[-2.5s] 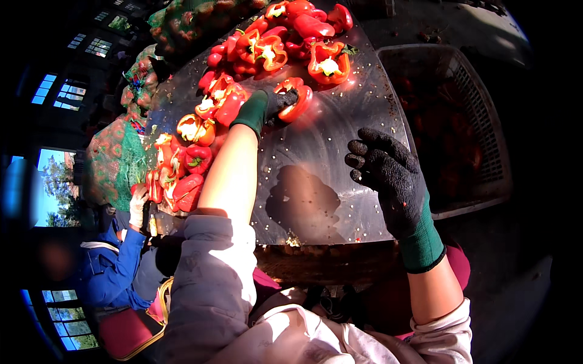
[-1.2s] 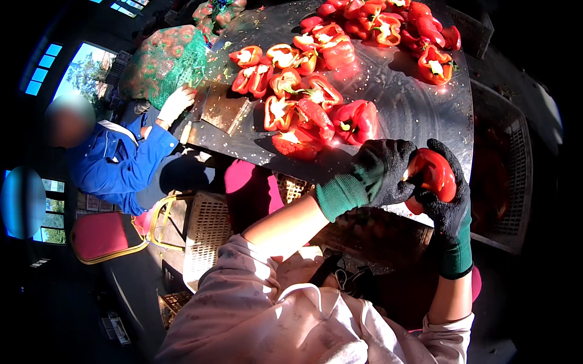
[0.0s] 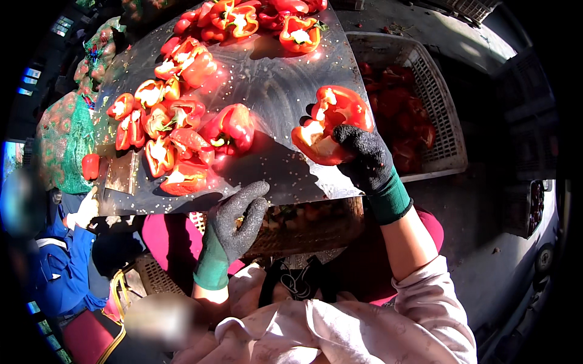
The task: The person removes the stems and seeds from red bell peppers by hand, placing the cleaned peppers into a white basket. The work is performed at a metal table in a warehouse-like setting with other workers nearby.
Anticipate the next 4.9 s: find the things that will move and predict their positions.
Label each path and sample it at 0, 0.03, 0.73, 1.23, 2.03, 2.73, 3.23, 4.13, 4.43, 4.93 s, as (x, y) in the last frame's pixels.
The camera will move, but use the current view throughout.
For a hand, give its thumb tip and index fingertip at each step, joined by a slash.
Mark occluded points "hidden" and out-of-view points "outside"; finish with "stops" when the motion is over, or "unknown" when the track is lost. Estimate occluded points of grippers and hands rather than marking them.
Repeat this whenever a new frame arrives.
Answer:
red bell pepper half: (332, 124) (331, 130) (317, 173) (442, 99) hidden hidden hidden hidden hidden hidden
orange-red bell pepper half: (300, 35) (300, 35) (300, 35) (300, 35) (333, 95) (307, 135) (305, 156) (368, 110) (390, 97) hidden
red bell pepper half: (237, 126) (237, 126) (237, 126) (237, 126) (237, 126) (237, 126) (237, 126) (237, 126) (246, 117) (294, 153)
red bell pepper half with stem: (219, 130) (219, 130) (219, 130) (219, 130) (219, 130) (219, 130) (219, 130) (219, 130) (237, 138) (271, 153)
left hand: (260, 202)/(261, 185) (260, 197)/(262, 180) (292, 204)/(292, 194) (298, 229)/(306, 200) (336, 122)/(329, 101) (305, 178)/(277, 160) (254, 191)/(234, 163) (239, 163)/(227, 137) (257, 138)/(239, 103) (296, 169)/(274, 129)
right hand: (336, 139)/(325, 112) (339, 141)/(327, 114) (321, 192)/(304, 151) (431, 122)/(410, 101) (364, 122)/(346, 105) (315, 121)/(296, 115) (327, 136)/(289, 119) (367, 120)/(372, 87) (321, 135)/(309, 122) (292, 134)/(291, 124)

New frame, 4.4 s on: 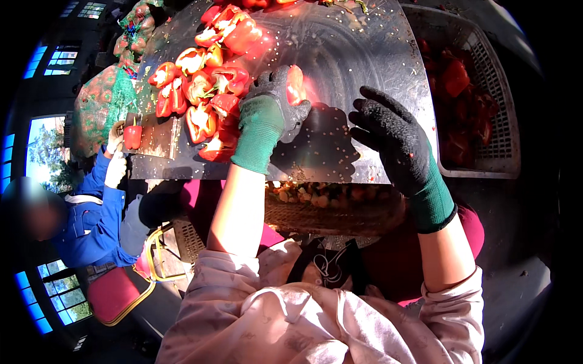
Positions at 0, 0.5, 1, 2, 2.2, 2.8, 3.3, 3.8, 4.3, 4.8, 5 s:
red bell pepper half: (295, 85) (345, 126) (358, 102) (378, 170) (370, 172) (361, 122) (355, 132) (384, 123) (381, 127) (373, 141) (362, 140)
red bell pepper half with stem: (284, 106) (319, 124) (321, 132) (283, 98) stops
left hand: (306, 107)/(287, 69) (345, 146)/(324, 99) (344, 140)/(310, 96) (361, 150)/(372, 119) (364, 150)/(376, 129) (345, 131)/(339, 106) (355, 136)/(340, 107) (363, 125)/(335, 95) (356, 137)/(347, 119) (339, 174)/(321, 153) (328, 217)/(314, 209)
right hand: (376, 110)/(363, 95) (343, 105)/(343, 95) (335, 110)/(342, 92) (360, 170)/(338, 149) (359, 176)/(335, 150) (348, 131)/(335, 110) (339, 145)/(338, 108) (371, 140)/(372, 116) (370, 141)/(371, 112) (371, 153)/(360, 128) (375, 135)/(353, 112)

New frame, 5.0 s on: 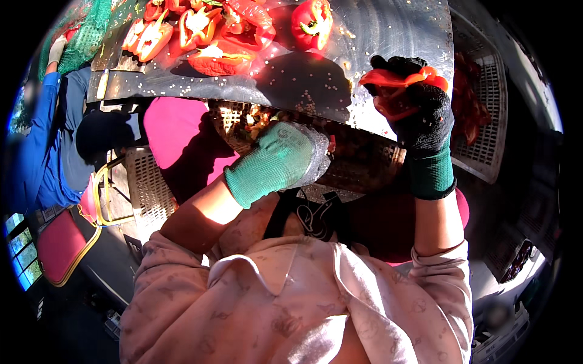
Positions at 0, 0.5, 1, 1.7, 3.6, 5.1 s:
red bell pepper half: (399, 89) (347, 100) (502, 73) hidden hidden hidden
red bell pepper half with stem: (312, 24) (312, 24) (304, 21) (381, 77) (469, 79) hidden
left hand: (322, 162)/(307, 150) (301, 159)/(295, 133) (291, 34)/(303, 16) (381, 119)/(378, 82) (322, 58)/(304, 21) (237, 58)/(233, 39)
right hand: (416, 90)/(395, 61) (347, 103)/(345, 88) (503, 94)/(496, 73) (386, 73)/(373, 46) (486, 91)/(487, 70) (395, 78)/(392, 56)

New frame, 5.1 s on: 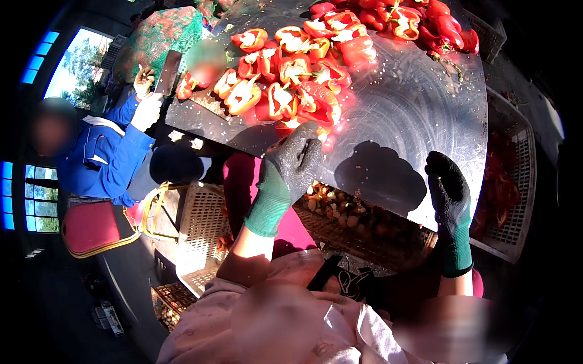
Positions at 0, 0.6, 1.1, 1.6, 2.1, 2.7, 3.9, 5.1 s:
wrinkled red bell pepper half: (319, 102) (330, 102) (428, 134) (431, 156) (452, 183) (432, 179) (422, 190) (478, 173)
red bell pepper half: (293, 128) (293, 128) (393, 133) (412, 158) (348, 109) (330, 107) stops
left hand: (314, 144)/(313, 126) (320, 105)/(325, 71) (411, 143)/(414, 96) (394, 173)/(417, 129) (353, 110)/(359, 81) (404, 177)/(423, 145) (399, 186)/(421, 156) (394, 203)/(397, 188)
right hand: (431, 175)/(431, 155) (392, 191)/(389, 159) (416, 147)/(415, 133) (413, 183)/(420, 160) (434, 203)/(443, 181) (421, 197)/(426, 169) (418, 206)/(426, 165) (484, 185)/(479, 169)

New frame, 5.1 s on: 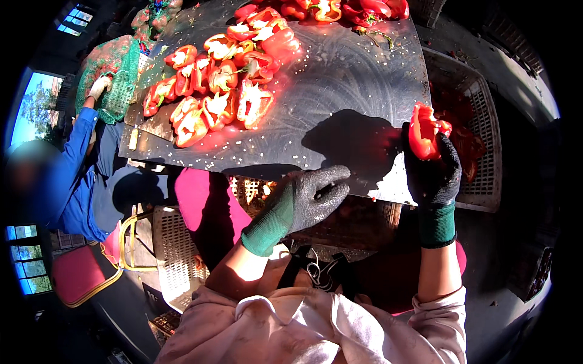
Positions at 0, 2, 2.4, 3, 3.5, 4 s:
red bell pepper half: (254, 104) (354, 162) (335, 157) (450, 104) hidden hidden
red bell pepper half: (261, 66) (261, 66) (261, 66) (252, 69) (264, 82) (363, 138)
left hand: (336, 183)/(338, 167) (296, 178)/(294, 170) (277, 226)/(279, 203) (249, 67)/(233, 61) (261, 87)/(236, 59) (347, 164)/(342, 108)
right hand: (435, 142)/(426, 127) (358, 170)/(349, 140) (353, 162)/(340, 136) (431, 128)/(427, 110) (363, 140)/(368, 108) (339, 177)/(366, 108)

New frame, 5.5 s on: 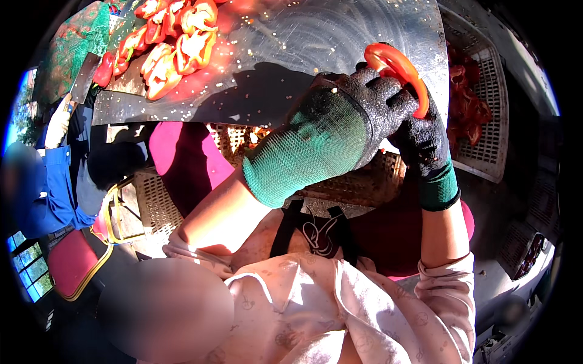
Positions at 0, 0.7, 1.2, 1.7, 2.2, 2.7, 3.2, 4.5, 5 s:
red bell pepper half: (398, 76) (387, 82) (356, 89) (493, 96) hidden hidden hidden hidden hidden
long red bell pepper half: (194, 51) (194, 51) (194, 51) (197, 54) (205, 57) (228, 32) (374, 52) (394, 81) (408, 66)
red bell pepper half with white core: (163, 78) (163, 78) (163, 78) (161, 74) (160, 71) (161, 76) (302, 49) stops
left hand: (364, 119)/(383, 91) (322, 138)/(323, 115) (280, 127)/(279, 106) (183, 58)/(191, 36) (194, 69)/(201, 42) (225, 38)/(211, 18) (353, 63)/(339, 53) (268, 53)/(267, 60) (283, 86)/(279, 67)
right hand: (380, 112)/(381, 69) (372, 103)/(394, 55) (360, 105)/(360, 60) (460, 89)/(458, 61) (409, 73)/(397, 49) (387, 85)/(380, 54) (383, 63)/(381, 35) (412, 87)/(418, 57) (422, 81)/(426, 59)

